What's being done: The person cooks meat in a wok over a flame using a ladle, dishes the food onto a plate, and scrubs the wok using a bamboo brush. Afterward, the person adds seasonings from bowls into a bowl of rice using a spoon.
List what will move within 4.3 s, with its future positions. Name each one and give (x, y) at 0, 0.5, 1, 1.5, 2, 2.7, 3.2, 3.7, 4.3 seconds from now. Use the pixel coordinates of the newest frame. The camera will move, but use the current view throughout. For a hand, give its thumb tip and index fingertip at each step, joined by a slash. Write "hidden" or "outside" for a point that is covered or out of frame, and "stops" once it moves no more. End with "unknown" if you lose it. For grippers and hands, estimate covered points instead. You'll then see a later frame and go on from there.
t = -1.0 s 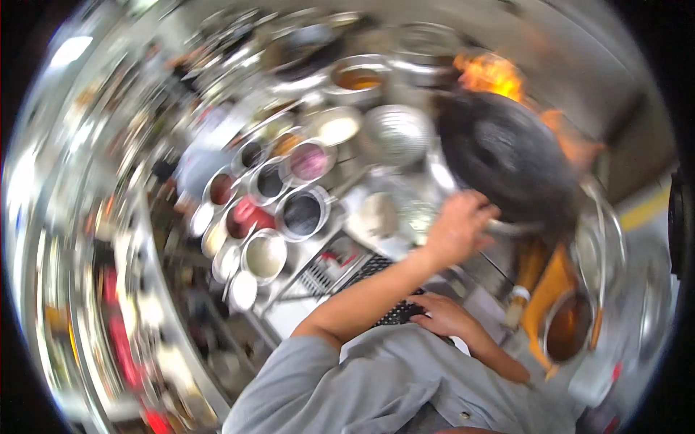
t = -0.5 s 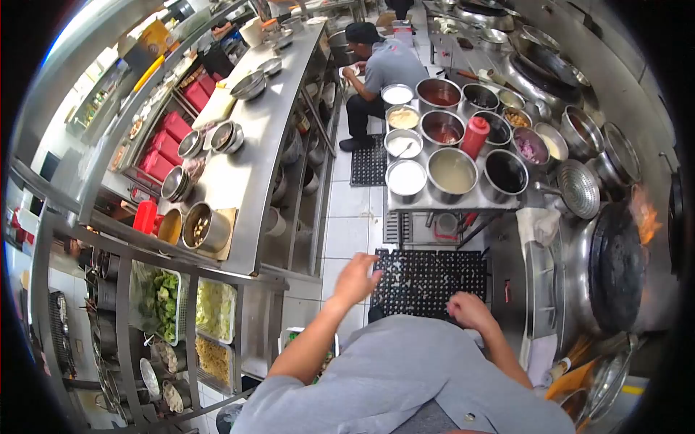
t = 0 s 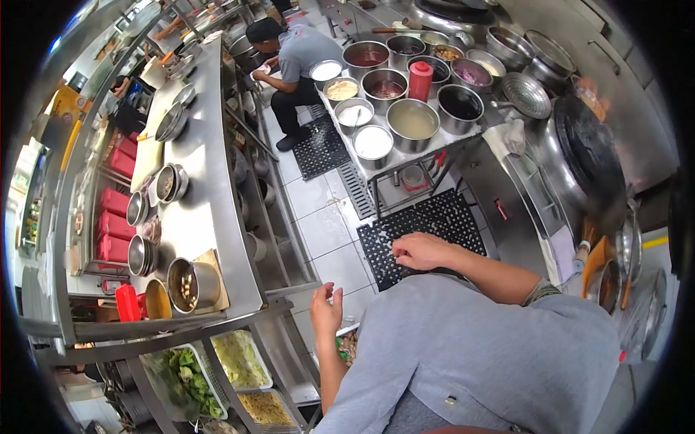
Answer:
steel bowl of white rice: hidden (179, 180) (179, 180) (179, 180) (179, 180) (177, 185) (242, 141) (271, 123) (267, 126)
stacked steel bowls with chopped meat: (167, 182) (167, 182) (167, 182) (165, 183) (146, 184) (157, 176) stops
metal seasoning spoon: (357, 117) (357, 117) (357, 117) (357, 117) (356, 124) (350, 112) (353, 75) (336, 64) (342, 60)
left hand: (340, 290)/(332, 286) (295, 217)/(289, 215) (177, 193)/(183, 197) (169, 201)/(174, 205) (147, 203)/(150, 204) (173, 208)/(175, 211) (230, 165)/(230, 168) (254, 146)/(252, 151) (253, 148)/(251, 152)
right hand: (400, 261)/(401, 255) (396, 158)/(395, 153) (367, 137)/(359, 125) (361, 135)/(360, 124) (363, 134)/(361, 123) (359, 133)/(345, 124) (365, 69)/(366, 72) (341, 55)/(343, 57) (353, 52)/(353, 53)

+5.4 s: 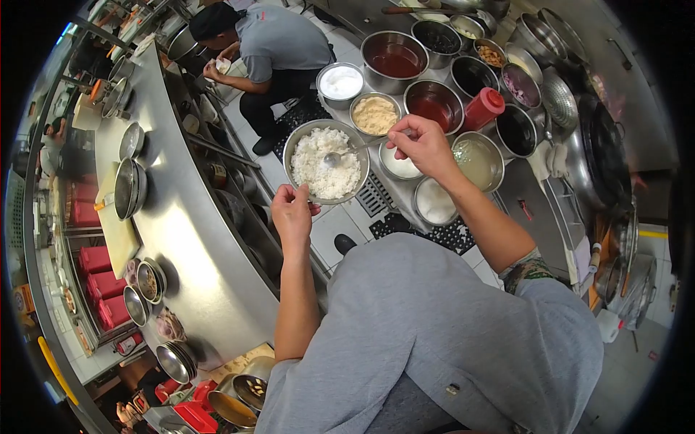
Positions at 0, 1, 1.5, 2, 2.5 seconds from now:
steel bowl of white rice: (326, 162) (328, 198) (338, 175) (378, 182) (430, 193)
metal seasoning spoon: (352, 152) (396, 115) (399, 125) (419, 154) (418, 153)
left hand: (302, 184)/(301, 198) (288, 228)/(288, 238) (302, 198)/(301, 208) (318, 207)/(316, 218) (342, 230)/(343, 242)
right hand: (390, 134)/(391, 136) (421, 113)/(420, 117) (446, 118)/(443, 121) (445, 158)/(444, 160) (460, 145)/(458, 146)

